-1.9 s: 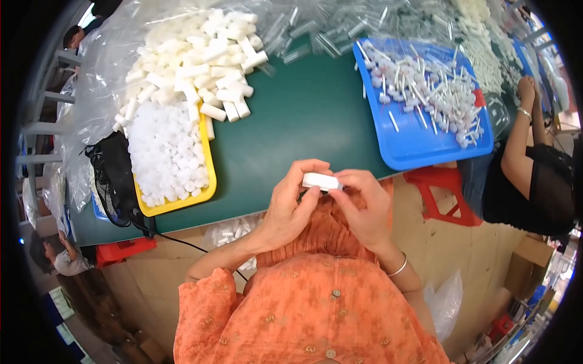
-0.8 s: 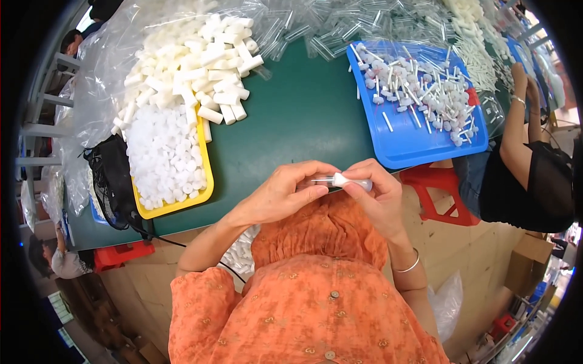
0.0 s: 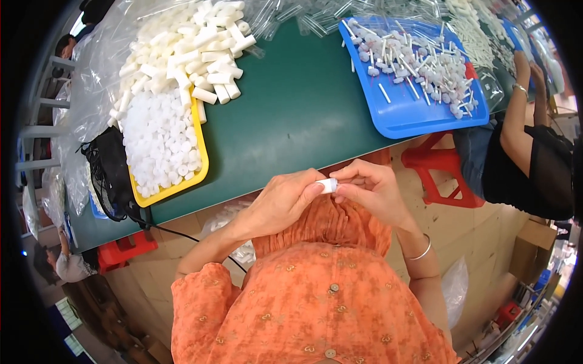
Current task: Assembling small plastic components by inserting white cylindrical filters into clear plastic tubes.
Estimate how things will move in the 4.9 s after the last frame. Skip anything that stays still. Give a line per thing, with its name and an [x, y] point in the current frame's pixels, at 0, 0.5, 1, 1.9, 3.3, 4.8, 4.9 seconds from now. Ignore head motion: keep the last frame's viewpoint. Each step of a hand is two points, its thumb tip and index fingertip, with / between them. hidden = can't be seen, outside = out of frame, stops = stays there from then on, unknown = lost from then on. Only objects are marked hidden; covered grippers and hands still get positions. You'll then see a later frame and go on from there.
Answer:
white foam cylinder filter: [322, 187] [329, 193] [340, 184] [334, 199] hidden hidden hidden
translucent cap with white sticks: [334, 185] [332, 176] [340, 168] [332, 180] hidden hidden hidden
clear plastic tube: [319, 187] [329, 193] [340, 184] [334, 199] hidden hidden hidden
left hand: [321, 187]/[323, 186] [328, 180]/[335, 183] [331, 170]/[345, 170] [321, 181]/[338, 182] [255, 234]/[255, 230] [340, 142]/[340, 145] [340, 152]/[339, 146]
right hand: [339, 188]/[332, 177] [349, 191]/[349, 179] [352, 171]/[338, 185] [340, 215]/[341, 178] [411, 78]/[414, 67] [375, 130]/[369, 112] [382, 127]/[372, 116]

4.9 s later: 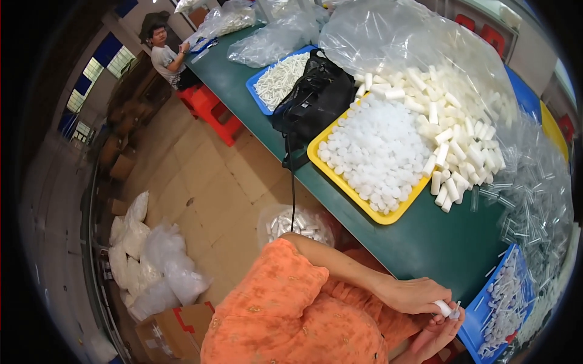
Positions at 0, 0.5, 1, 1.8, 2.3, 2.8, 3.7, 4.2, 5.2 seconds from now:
white foam cylinder filter: [443, 308] [428, 297] [428, 300] [424, 302] [425, 302] [434, 294] [444, 309] [433, 304] [399, 308]
translucent cap with white sticks: [454, 314] [442, 306] [436, 312] [430, 315] [425, 313] [433, 316] [446, 321] [440, 314] [411, 304]
clear plastic tube: hidden hidden hidden hidden hidden hidden [436, 294] [425, 291] [398, 308]
left hand: [443, 310]/[442, 305] [427, 295]/[427, 294] [420, 297]/[429, 296] [417, 298]/[431, 299] [424, 294]/[433, 297] [441, 285]/[443, 288] [432, 299]/[444, 296] [421, 296]/[430, 293] [409, 307]/[405, 308]
right hand: [458, 316]/[460, 304] [445, 311]/[445, 298] [436, 316]/[442, 306] [422, 317]/[440, 309] [415, 312]/[437, 308] [430, 298]/[442, 295] [439, 309]/[449, 304] [432, 315]/[447, 306] [405, 315]/[404, 307]

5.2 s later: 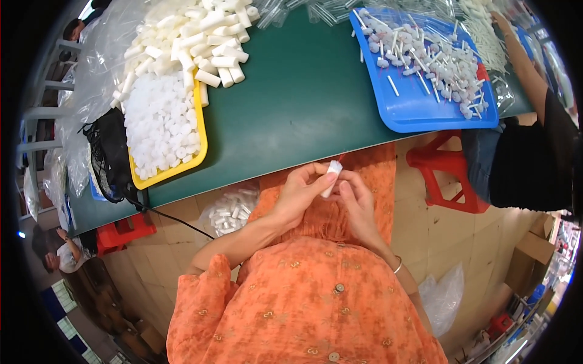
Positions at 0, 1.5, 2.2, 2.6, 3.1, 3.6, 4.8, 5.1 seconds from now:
white foam cylinder filter: [330, 181] [343, 178] [335, 196] [324, 202] hidden hidden hidden hidden
translucent cap with white sticks: [335, 166] [341, 161] [335, 176] [327, 183] hidden hidden hidden hidden
clear plastic tube: [329, 183] [343, 178] [335, 196] [324, 202] hidden hidden hidden hidden
translucent cap with white sticks: hidden hidden hidden hidden hidden [401, 130] [329, 131] [336, 132]
left hand: [333, 171]/[336, 175] [331, 165]/[344, 167] [328, 180]/[341, 184] [317, 184]/[331, 189] [238, 219]/[236, 214] [220, 74]/[222, 62] [300, 140]/[309, 138] [303, 135]/[315, 132]
right hand: [345, 178]/[336, 174] [350, 168]/[339, 188] [334, 206]/[343, 170] [328, 213]/[334, 175] [392, 66]/[389, 58] [413, 134]/[408, 121] [334, 136]/[321, 118] [343, 138]/[331, 122]

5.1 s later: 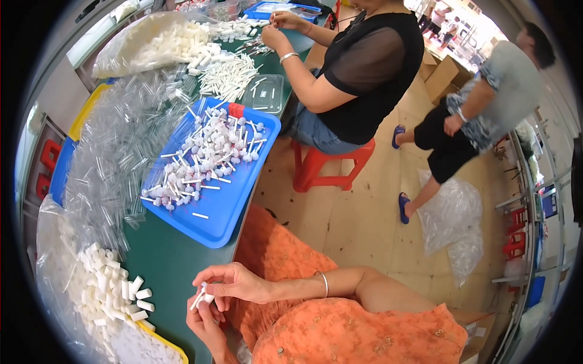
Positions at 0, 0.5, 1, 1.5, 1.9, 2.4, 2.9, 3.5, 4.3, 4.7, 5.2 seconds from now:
white foam cylinder filter: [206, 298] [215, 292] [218, 294] [208, 296] [207, 287] [192, 273] [211, 297] [216, 304] [247, 295] [248, 288] [238, 293]
translucent cap with white sticks: [203, 287] [216, 273] [224, 281] hidden hidden hidden hidden [215, 300] [238, 284] [239, 278] [228, 287]
clear plastic tube: hidden hidden hidden hidden hidden hidden [209, 305] [216, 308] [248, 296] [248, 288] [238, 293]
left hand: [199, 301]/[204, 289] [213, 300]/[211, 292] [219, 303]/[210, 293] [208, 300]/[202, 288] [124, 240]/[119, 243] [188, 284]/[185, 272] [213, 302]/[208, 292] [207, 300]/[219, 306] [237, 290]/[245, 285] [235, 287]/[247, 277] [223, 294]/[230, 282]
right hand: [207, 287]/[196, 284] [218, 273]/[208, 271] [227, 284]/[216, 278] [219, 292]/[208, 290] [216, 287]/[208, 284] [205, 274]/[192, 270] [216, 295]/[208, 295] [220, 302]/[224, 295] [250, 292]/[243, 298] [246, 280]/[243, 290] [233, 284]/[235, 297]

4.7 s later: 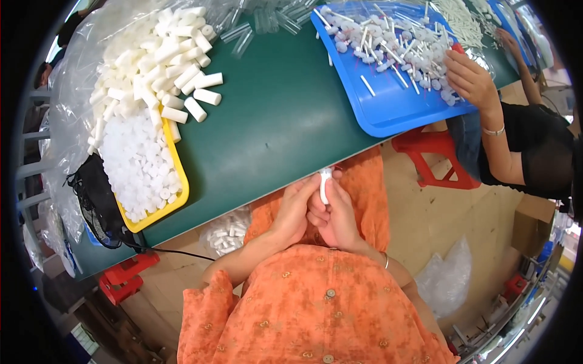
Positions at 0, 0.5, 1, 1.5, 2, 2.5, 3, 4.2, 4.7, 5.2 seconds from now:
white foam cylinder filter: [324, 188] [307, 182] [305, 183] [304, 206] [317, 206] [306, 213] hidden hidden hidden hidden
translucent cap with white sticks: [326, 171] [305, 169] [305, 168] [305, 187] [316, 187] [305, 194] hidden hidden hidden hidden
clear plastic tube: [324, 188] [307, 182] [305, 183] [304, 206] [317, 206] [306, 213] hidden hidden hidden hidden
white foam cylinder filter: hidden hidden hidden hidden hidden hidden hidden [302, 153] [311, 162] [301, 159]
translucent cap with white sticks: hidden hidden hidden hidden hidden hidden hidden [350, 144] [338, 149] [325, 162]
left hand: [315, 176]/[332, 178] [293, 169]/[307, 164] [298, 165]/[310, 167] [292, 184]/[305, 184] [312, 191]/[327, 193] [300, 198]/[313, 199] [234, 245]/[229, 235] [297, 160]/[303, 148] [302, 168]/[305, 160] [300, 166]/[301, 150]
right hand: [332, 180]/[318, 185] [315, 172]/[303, 184] [309, 170]/[305, 184] [309, 222]/[320, 189] [317, 219]/[324, 185] [307, 231]/[309, 183] [392, 72]/[388, 62] [359, 143]/[348, 129] [348, 148]/[330, 138] [325, 169]/[325, 149]

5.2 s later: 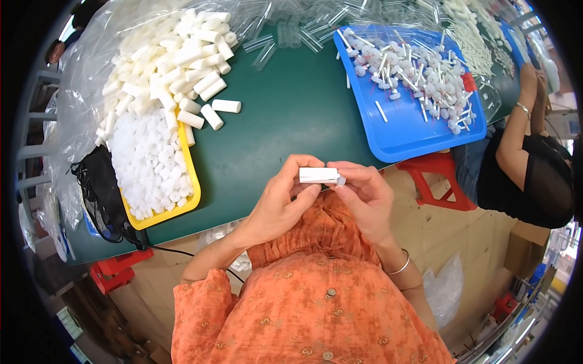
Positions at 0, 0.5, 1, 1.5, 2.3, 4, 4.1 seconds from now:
white foam cylinder filter: [318, 175] [314, 175] [338, 166] [330, 163] [313, 192] [340, 202] [340, 201]
translucent cap with white sticks: [341, 180] [330, 181] hidden hidden [327, 189] [334, 188] [334, 188]
clear plastic tube: hidden hidden hidden hidden [279, 190] [340, 202] [340, 201]
left hand: [317, 182]/[319, 166] [302, 171]/[313, 167] [317, 144]/[316, 135] [254, 98]/[252, 88] [292, 187]/[290, 191] [328, 190]/[341, 188] [328, 190]/[341, 188]
right hand: [340, 187]/[342, 168] [331, 192]/[331, 172] [334, 171]/[335, 160] [331, 171]/[335, 155] [320, 204]/[326, 188] [348, 191]/[339, 205] [347, 190]/[340, 204]

